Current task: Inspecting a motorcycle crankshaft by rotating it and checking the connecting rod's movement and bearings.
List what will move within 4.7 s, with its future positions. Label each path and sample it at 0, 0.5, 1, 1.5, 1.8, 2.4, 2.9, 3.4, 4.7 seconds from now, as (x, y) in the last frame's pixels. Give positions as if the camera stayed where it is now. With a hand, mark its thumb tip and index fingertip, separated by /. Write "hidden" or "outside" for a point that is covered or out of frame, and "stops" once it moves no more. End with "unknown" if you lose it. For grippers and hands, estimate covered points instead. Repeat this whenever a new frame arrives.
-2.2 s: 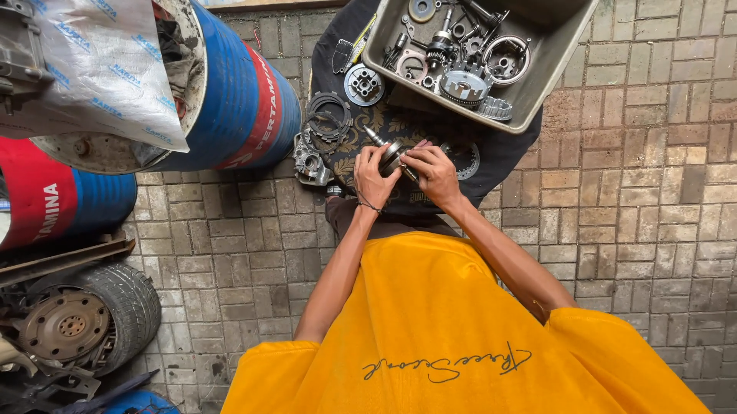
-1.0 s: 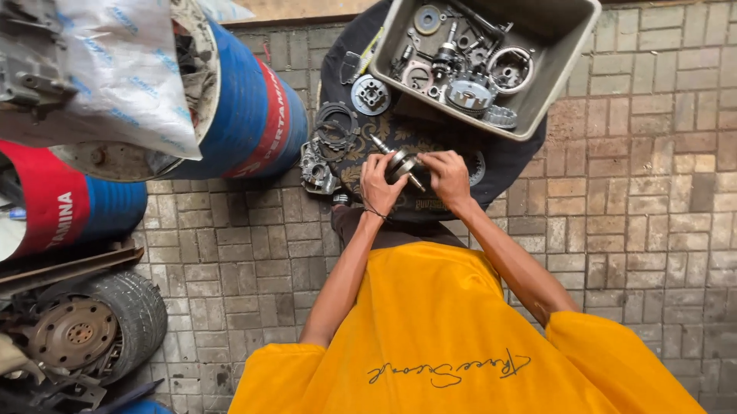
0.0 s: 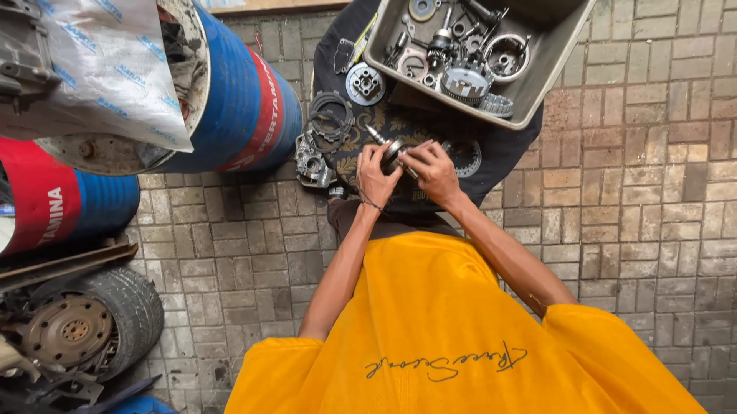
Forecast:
right hand: (414, 158)/(401, 154) (418, 162)/(404, 158) (420, 157)/(405, 153) (421, 154)/(404, 151) (414, 156)/(404, 154) (399, 160)/(400, 154) (413, 154)/(399, 157) (412, 154)/(399, 158) (419, 146)/(407, 148)

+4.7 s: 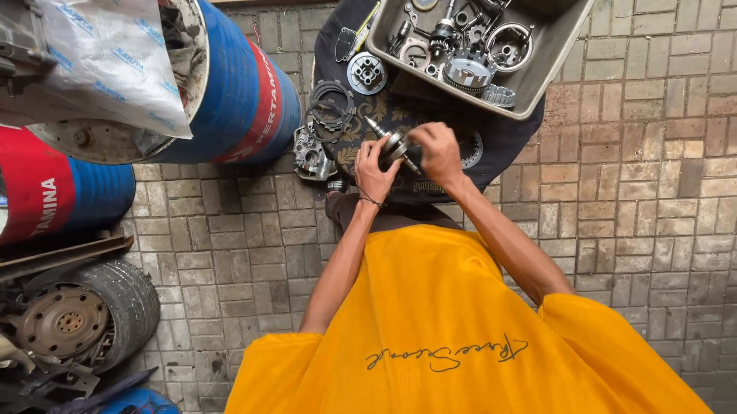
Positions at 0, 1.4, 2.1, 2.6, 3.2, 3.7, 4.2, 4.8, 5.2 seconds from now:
steel crankshaft with connecting rod: (393, 147) (386, 160) (385, 157) stops
left hand: (403, 166)/(389, 142) (390, 175)/(373, 159) (390, 173)/(373, 159) (387, 173)/(372, 156) (388, 174)/(374, 156) (399, 167)/(391, 145) (395, 168)/(386, 143) (395, 169)/(385, 149) (395, 169)/(386, 151)
right hand: (422, 138)/(409, 139) (419, 151)/(405, 156) (410, 153)/(394, 158) (410, 152)/(393, 157) (410, 147)/(397, 154) (415, 149)/(397, 153) stops

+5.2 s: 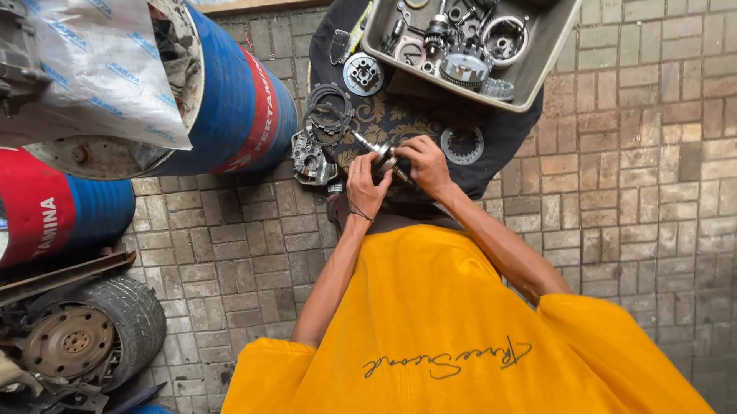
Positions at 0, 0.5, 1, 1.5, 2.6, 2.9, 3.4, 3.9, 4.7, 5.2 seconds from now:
steel crankshaft with connecting rod: (383, 160) (386, 163) (384, 161) (384, 165) (402, 153) (399, 148) (409, 125) stops
small reddish abrasive block: hidden hidden hidden hidden (441, 157) (434, 160) (448, 141) hidden hidden (427, 114)
left hand: (391, 172)/(380, 156) (392, 175)/(380, 160) (393, 173)/(378, 163) (391, 175)/(376, 169) (419, 164)/(404, 138) (414, 153)/(401, 130) (410, 145)/(399, 118) (410, 149)/(398, 124) stops
right hand: (410, 152)/(394, 157) (413, 154)/(400, 160) (409, 154)/(399, 151) (402, 155)/(393, 155) (425, 162)/(431, 161) (421, 158)/(420, 161) (432, 143)/(433, 137) (440, 129)/(442, 117) (440, 118)/(434, 109) (419, 129)/(417, 124)

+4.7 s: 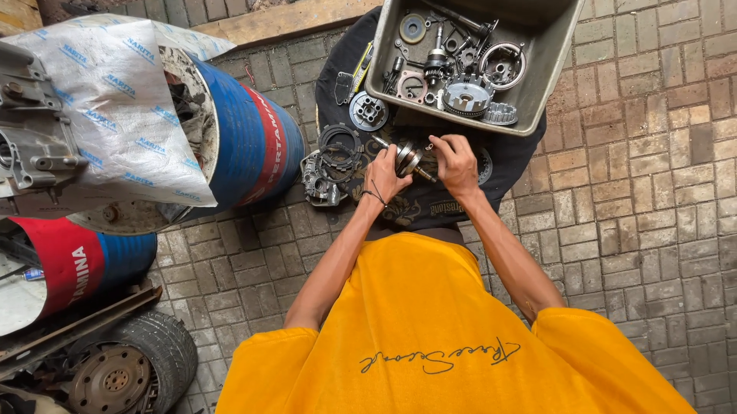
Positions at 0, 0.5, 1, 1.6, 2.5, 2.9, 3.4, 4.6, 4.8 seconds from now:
small reddish abrasive block: hidden (422, 147) (423, 146) (424, 145) (414, 153) (418, 153) (424, 144) (431, 161) (425, 158)
right hand: (436, 148)/(428, 140) (416, 162)/(413, 157) (412, 162)/(410, 159) (419, 156)/(411, 155) (424, 152)/(412, 152) (422, 153)/(412, 153) (418, 156)/(407, 156) (430, 150)/(430, 154) (424, 150)/(426, 150)

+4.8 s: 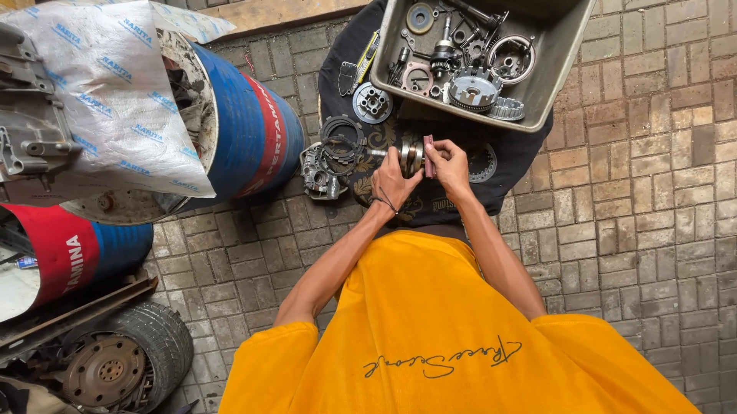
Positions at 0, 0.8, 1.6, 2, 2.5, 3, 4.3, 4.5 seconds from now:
small reddish abrasive block: (428, 155) (416, 144) (422, 145) (419, 142) (417, 151) (419, 144) (423, 140) (442, 148)
left hand: (421, 170)/(402, 156) (417, 176)/(401, 154) (417, 177)/(401, 152) (417, 177)/(401, 155) (414, 176)/(400, 154) (415, 178)/(401, 156) (416, 177)/(399, 153) (415, 178)/(394, 140)
right hand: (428, 146)/(429, 147) (413, 147)/(413, 139) (422, 149)/(421, 142) (421, 150)/(420, 141) (420, 156)/(419, 147) (420, 150)/(419, 143) (426, 144)/(423, 137) (441, 153)/(438, 146)

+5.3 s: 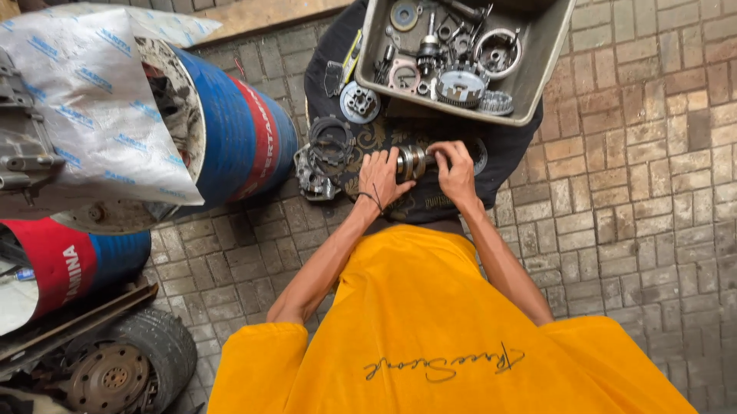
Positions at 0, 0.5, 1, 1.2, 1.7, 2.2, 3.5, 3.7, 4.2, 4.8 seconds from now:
steel crankshaft with connecting rod: (410, 162) (397, 151) (406, 148) (406, 149) (396, 156) (384, 163) stops
small reddish abrasive block: (435, 143) (434, 142) (431, 169) (436, 164) (442, 166) (408, 163) (403, 170) (402, 171) (401, 171) (409, 172)
left hand: (411, 185)/(395, 149) (412, 175)/(389, 129) (382, 160)/(376, 181) (403, 160)/(398, 151) (416, 151)/(404, 137) (401, 156)/(382, 145) (433, 169)/(417, 125) (383, 130)/(381, 117) (384, 174)/(376, 157) (401, 157)/(383, 160)
right hand: (435, 151)/(427, 146) (435, 146)/(428, 142) (434, 160)/(426, 158) (439, 158)/(433, 155) (447, 165)/(438, 164) (402, 172)/(405, 176) (406, 180)/(400, 175) (397, 180)/(402, 182) (395, 179)/(397, 180) (398, 177)/(404, 178)

